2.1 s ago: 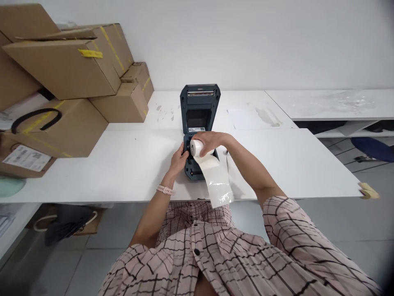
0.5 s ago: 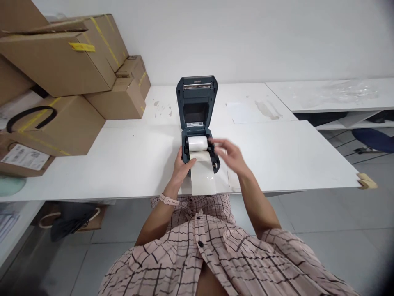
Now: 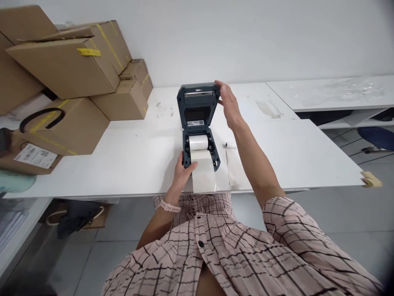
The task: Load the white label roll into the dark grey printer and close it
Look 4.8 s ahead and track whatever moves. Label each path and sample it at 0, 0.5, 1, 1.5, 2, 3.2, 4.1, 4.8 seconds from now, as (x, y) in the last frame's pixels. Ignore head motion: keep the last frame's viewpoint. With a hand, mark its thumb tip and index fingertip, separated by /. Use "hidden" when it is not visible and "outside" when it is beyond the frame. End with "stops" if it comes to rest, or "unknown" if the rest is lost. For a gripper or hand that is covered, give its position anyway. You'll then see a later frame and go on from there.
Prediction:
dark grey label printer: (199, 133) (201, 144) (201, 145) (201, 145) (201, 145) (203, 143) (197, 131) (198, 128)
left hand: (197, 159)/(186, 148) (188, 161)/(176, 152) (194, 157)/(190, 149) (194, 170)/(186, 168) (202, 178)/(199, 186) (179, 158)/(180, 147) (189, 149)/(183, 137) (186, 148)/(187, 146)
right hand: (223, 89)/(212, 79) (213, 152)/(211, 145) (213, 155)/(218, 144) (213, 155)/(218, 143) (212, 156)/(219, 141) (232, 151)/(222, 141) (205, 62)/(208, 44) (202, 150)/(186, 126)

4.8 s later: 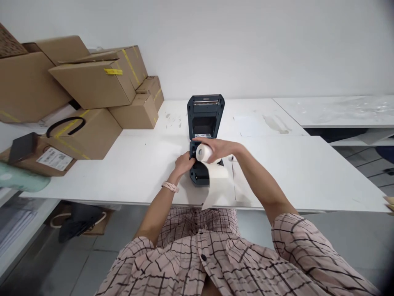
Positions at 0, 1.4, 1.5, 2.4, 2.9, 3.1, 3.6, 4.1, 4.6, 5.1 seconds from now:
dark grey label printer: (205, 141) (205, 141) (205, 141) (205, 141) (205, 141) (205, 141) (205, 141) (207, 154) stops
large white label roll: (205, 153) (226, 140) stops
small white paper roll: (233, 158) (221, 151) (205, 153) (204, 157) stops
left hand: (192, 159)/(193, 157) (193, 158)/(194, 154) (193, 158)/(194, 153) (197, 157)/(194, 152) (198, 156)/(194, 151) (198, 156)/(194, 151) (197, 177)/(192, 169) (181, 172)/(180, 166) (201, 164)/(194, 155) (196, 173)/(192, 169)
right hand: (208, 162)/(194, 137) (225, 158)/(217, 147) (207, 155)/(200, 148) (207, 198)/(202, 178) (210, 196)/(202, 177) (210, 193)/(202, 178) (229, 130)/(225, 113) (228, 137)/(216, 134) (216, 166)/(226, 149) (216, 166)/(226, 150)

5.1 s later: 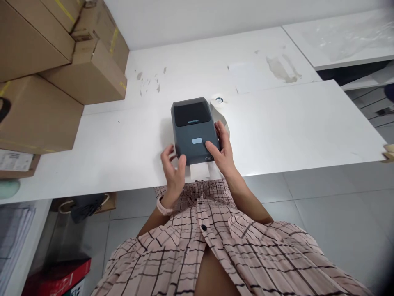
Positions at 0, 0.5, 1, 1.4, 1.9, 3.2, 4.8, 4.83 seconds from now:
dark grey label printer: (195, 132) (193, 132) (192, 132) (193, 132) (189, 115) (185, 112) stops
large white label roll: (219, 104) (219, 104) (219, 104) (219, 104) (219, 104) (219, 104) (239, 94) (237, 99)
left hand: (182, 156)/(177, 151) (199, 166)/(193, 179) (175, 155)/(172, 142) (174, 156)/(169, 139) (182, 132)/(172, 120) (181, 133)/(170, 116) unknown
right hand: (206, 143)/(217, 120) (206, 143)/(218, 121) (192, 155)/(187, 145) (212, 157)/(222, 134) (195, 87)/(223, 35) (200, 139)/(187, 134) (233, 102)/(228, 88) (231, 105)/(225, 90)

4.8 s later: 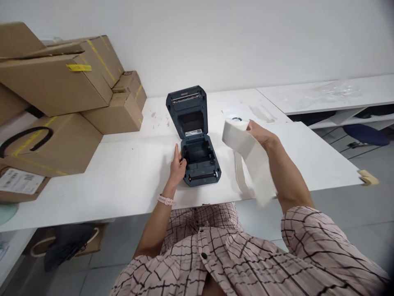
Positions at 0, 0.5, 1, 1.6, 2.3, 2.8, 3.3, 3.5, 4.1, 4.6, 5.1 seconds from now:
dark grey label printer: (196, 141) (196, 141) (196, 141) (196, 141) (196, 141) (203, 145) (204, 158) stops
large white label roll: (235, 133) (199, 151) stops
right hand: (231, 137)/(226, 127) (200, 160)/(197, 148) (199, 169)/(194, 156) (200, 195)/(194, 175) (220, 146)/(216, 130) (226, 97)/(209, 98) (217, 172)/(212, 171) (215, 169)/(216, 157) (215, 169)/(221, 155) (214, 169)/(220, 155) (204, 173)/(200, 160)

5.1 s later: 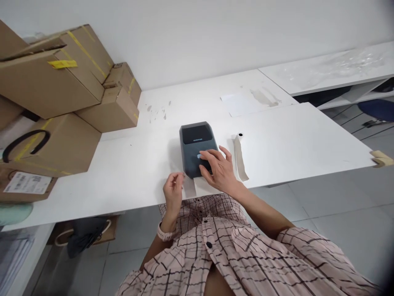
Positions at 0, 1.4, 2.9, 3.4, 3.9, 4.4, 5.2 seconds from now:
dark grey label printer: (199, 149) (195, 130) stops
large white label roll: (197, 143) (197, 143) (220, 122) (221, 125) stops
small white paper roll: (239, 137) (239, 137) (239, 137) (237, 138) (195, 142) (195, 148) (198, 147)
left hand: (182, 172)/(184, 174) (187, 150)/(183, 141) (187, 152)/(184, 141) (187, 151)/(183, 141) (188, 150)/(183, 140) (188, 150)/(183, 140) (191, 149)/(184, 141)
right hand: (201, 164)/(195, 151) (201, 84)/(208, 68) (219, 129)/(216, 109) (236, 143)/(234, 133) (199, 143)/(191, 139) (199, 148)/(193, 144) (211, 177)/(199, 169)

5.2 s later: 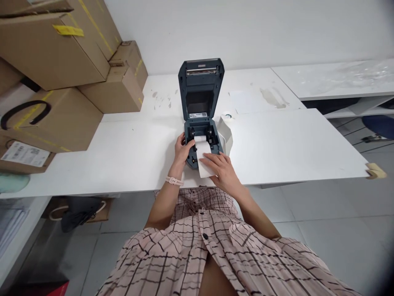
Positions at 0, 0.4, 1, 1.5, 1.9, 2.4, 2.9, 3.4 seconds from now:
dark grey label printer: (201, 121) (201, 121) (201, 121) (203, 130) (202, 141) (202, 141) (202, 142) (204, 139)
left hand: (194, 140)/(187, 132) (194, 140)/(187, 131) (195, 157)/(188, 147) (178, 156)/(178, 151) (193, 149)/(186, 140) (194, 153)/(189, 145) (212, 170)/(207, 177) (185, 163)/(186, 165)
right hand: (211, 170)/(199, 160) (208, 173)/(199, 161) (227, 116)/(227, 91) (232, 94)/(215, 91) (213, 148)/(222, 135) (214, 150)/(220, 137) (214, 149)/(220, 138) (200, 158)/(199, 145)

